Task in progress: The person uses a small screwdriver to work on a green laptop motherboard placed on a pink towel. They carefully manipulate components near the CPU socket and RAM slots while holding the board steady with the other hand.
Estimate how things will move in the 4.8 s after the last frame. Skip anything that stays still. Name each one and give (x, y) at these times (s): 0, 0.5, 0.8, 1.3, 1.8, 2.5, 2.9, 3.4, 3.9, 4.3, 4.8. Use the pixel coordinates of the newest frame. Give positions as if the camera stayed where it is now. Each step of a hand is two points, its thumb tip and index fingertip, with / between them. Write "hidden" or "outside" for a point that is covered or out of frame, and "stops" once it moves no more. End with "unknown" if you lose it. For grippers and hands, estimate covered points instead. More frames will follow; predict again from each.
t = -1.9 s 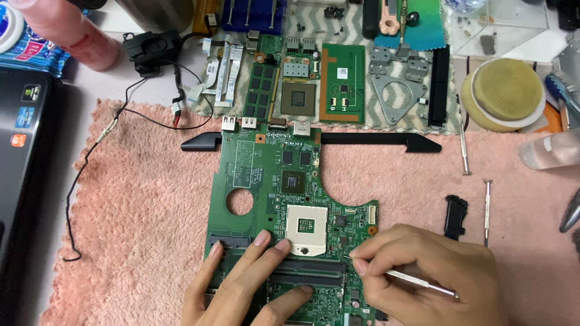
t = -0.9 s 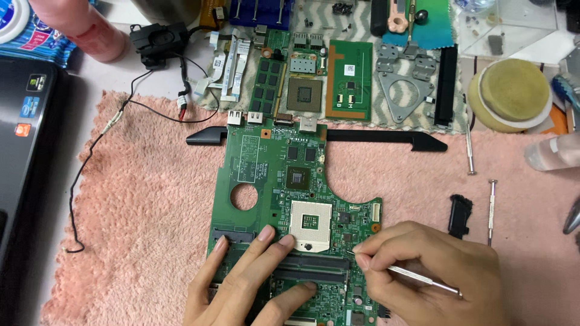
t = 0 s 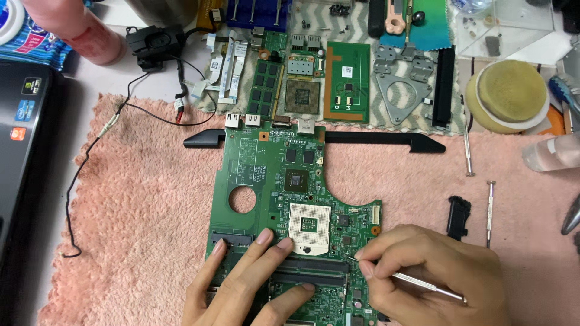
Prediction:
right hand: (361, 265)/(379, 275) (367, 265)/(378, 276) (366, 263)/(378, 276) (362, 266)/(375, 277) (362, 267)/(381, 277) (365, 268)/(381, 277) (364, 268)/(381, 277) (362, 268)/(383, 279) (362, 271)/(382, 281) (374, 270)/(385, 279) (371, 272)/(384, 282)

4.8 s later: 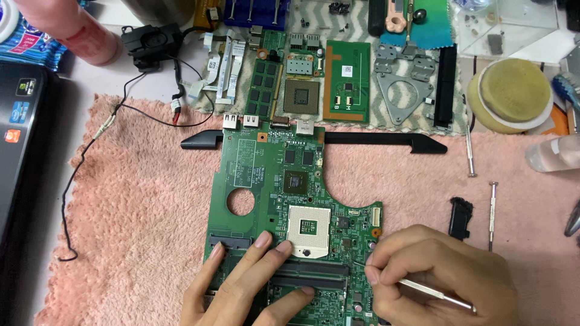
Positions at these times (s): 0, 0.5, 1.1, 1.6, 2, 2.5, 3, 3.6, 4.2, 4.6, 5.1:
right hand: (370, 275)/(383, 285) (375, 270)/(385, 286) (358, 268)/(376, 282) (370, 272)/(388, 282) (378, 273)/(394, 280) (369, 270)/(391, 281) (371, 270)/(390, 278) (370, 276)/(392, 282) (369, 268)/(395, 283) (372, 272)/(399, 286) (375, 270)/(398, 285)

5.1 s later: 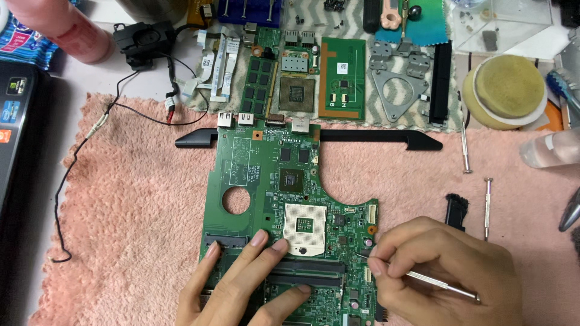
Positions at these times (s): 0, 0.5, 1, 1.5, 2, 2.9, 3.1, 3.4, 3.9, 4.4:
small silver precision screwdriver: (418, 276) (419, 275) (419, 275) (417, 275) (414, 275) (402, 275) (400, 275) (400, 275) (413, 250) (443, 214)
left hand: (279, 297)/(312, 286) (283, 299)/(312, 284) (283, 297)/(311, 285) (280, 300)/(311, 285) (280, 298)/(310, 286) (282, 300)/(313, 286) (284, 300)/(311, 286) (286, 303)/(309, 286) outside/(306, 289) (300, 269)/(297, 230)
right hand: (372, 268)/(395, 282) (372, 266)/(396, 279) (373, 267)/(398, 279) (370, 262)/(393, 280) (367, 262)/(392, 278) (357, 266)/(380, 281) (356, 269)/(380, 280) (357, 265)/(381, 280) (382, 248)/(380, 238) (422, 226)/(394, 220)

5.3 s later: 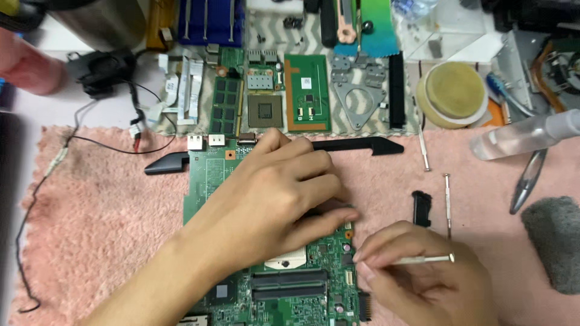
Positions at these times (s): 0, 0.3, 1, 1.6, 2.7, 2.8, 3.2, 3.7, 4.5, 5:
small silver precision screwdriver: (402, 261) (396, 284) (387, 284) stops
right hand: (363, 264)/(371, 272) (352, 277)/(363, 284) (339, 274)/(352, 272) (346, 268)/(357, 272) (347, 271)/(358, 280) (346, 272)/(357, 281) (347, 271)/(357, 279) (341, 276)/(363, 286) (334, 278)/(364, 293) (337, 278)/(367, 288)

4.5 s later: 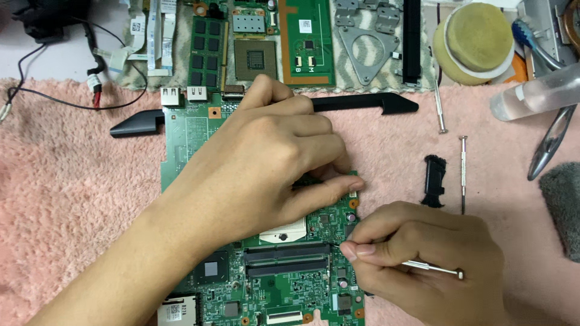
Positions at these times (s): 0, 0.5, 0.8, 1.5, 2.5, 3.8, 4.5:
small silver precision screwdriver: (399, 261) (403, 259) (401, 260) (397, 253) (362, 189) (352, 196) (352, 195)
left hand: (365, 184)/(324, 171) (368, 186)/(333, 174) (368, 186)/(333, 172) (369, 186)/(338, 172) (342, 170)/(366, 163) (353, 170)/(349, 172) (362, 163)/(368, 169)
right hand: (340, 252)/(375, 268) (344, 252)/(379, 262) (341, 249)/(380, 263) (339, 246)/(384, 262) (338, 228)/(334, 186) (333, 226)/(323, 186) (329, 227)/(320, 179)

